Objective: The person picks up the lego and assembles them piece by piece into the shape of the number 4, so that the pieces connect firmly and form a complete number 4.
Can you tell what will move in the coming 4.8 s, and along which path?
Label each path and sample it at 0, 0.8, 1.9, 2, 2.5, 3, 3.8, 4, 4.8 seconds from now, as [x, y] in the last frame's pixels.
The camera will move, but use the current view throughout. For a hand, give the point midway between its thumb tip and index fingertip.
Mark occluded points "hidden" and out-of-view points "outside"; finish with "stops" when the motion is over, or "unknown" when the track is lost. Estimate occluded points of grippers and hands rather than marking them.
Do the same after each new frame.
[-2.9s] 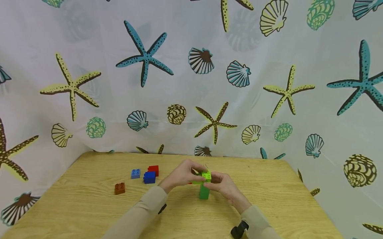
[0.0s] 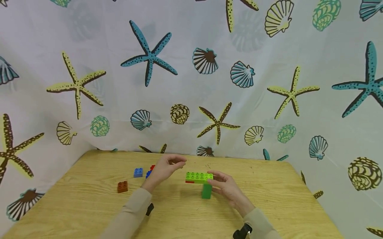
dark blue lego brick: [148, 175] [148, 175] [152, 180] [152, 180] [154, 173] [161, 167] [173, 159] [176, 157] [198, 165]
left hand: [177, 157] [157, 160] [151, 173] [150, 173] [152, 166] [157, 158] [169, 153] [171, 150] [190, 159]

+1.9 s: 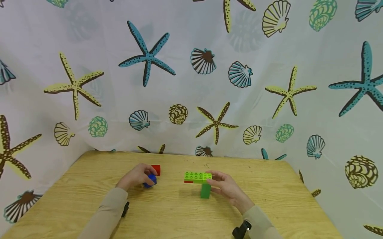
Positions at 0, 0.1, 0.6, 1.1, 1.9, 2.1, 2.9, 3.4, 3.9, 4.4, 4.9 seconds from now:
dark blue lego brick: [151, 180] [151, 180] [153, 174] [159, 167] [172, 159] [174, 157] [197, 165] [206, 168] [208, 171] stops
left hand: [149, 173] [149, 174] [150, 166] [156, 158] [167, 153] [169, 151] [188, 159] [196, 160] [198, 163] stops

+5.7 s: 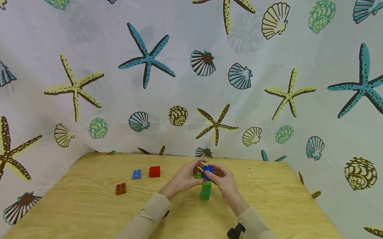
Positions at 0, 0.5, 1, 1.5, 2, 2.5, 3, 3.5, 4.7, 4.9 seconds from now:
red lego brick: [154, 172] [154, 172] [154, 172] [154, 172] [154, 172] [157, 173] [161, 170] [168, 166] [184, 167] [187, 168]
left hand: [196, 165] [190, 166] [175, 160] [161, 156] [152, 160] [153, 166] [156, 163] [164, 159] [179, 160] [180, 160]

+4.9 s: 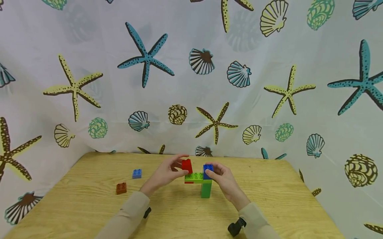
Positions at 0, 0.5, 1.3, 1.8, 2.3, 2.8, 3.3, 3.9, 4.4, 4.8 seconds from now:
left hand: [180, 159] [182, 166] [182, 168] [182, 168] [182, 165] [171, 162] [157, 165] [132, 170] [123, 180] [122, 180]

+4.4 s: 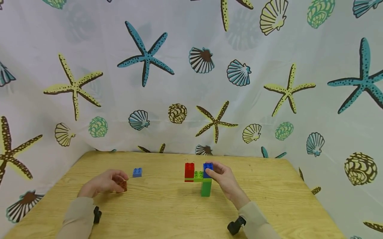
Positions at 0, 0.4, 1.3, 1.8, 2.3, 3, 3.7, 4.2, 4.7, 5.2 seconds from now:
brown lego brick: [122, 185] [123, 186] [132, 171] [138, 165] [152, 160] [169, 154] [183, 152] [195, 155] [203, 160] [208, 163]
left hand: [123, 178] [122, 179] [132, 165] [140, 159] [149, 155] [164, 149] [175, 148] [186, 151] [194, 156] [198, 159]

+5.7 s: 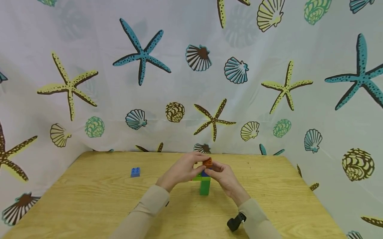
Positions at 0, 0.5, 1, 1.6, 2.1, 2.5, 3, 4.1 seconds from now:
left hand: [198, 158] [197, 158] [198, 158] [194, 157] [176, 149] [166, 149] [150, 155] [135, 163]

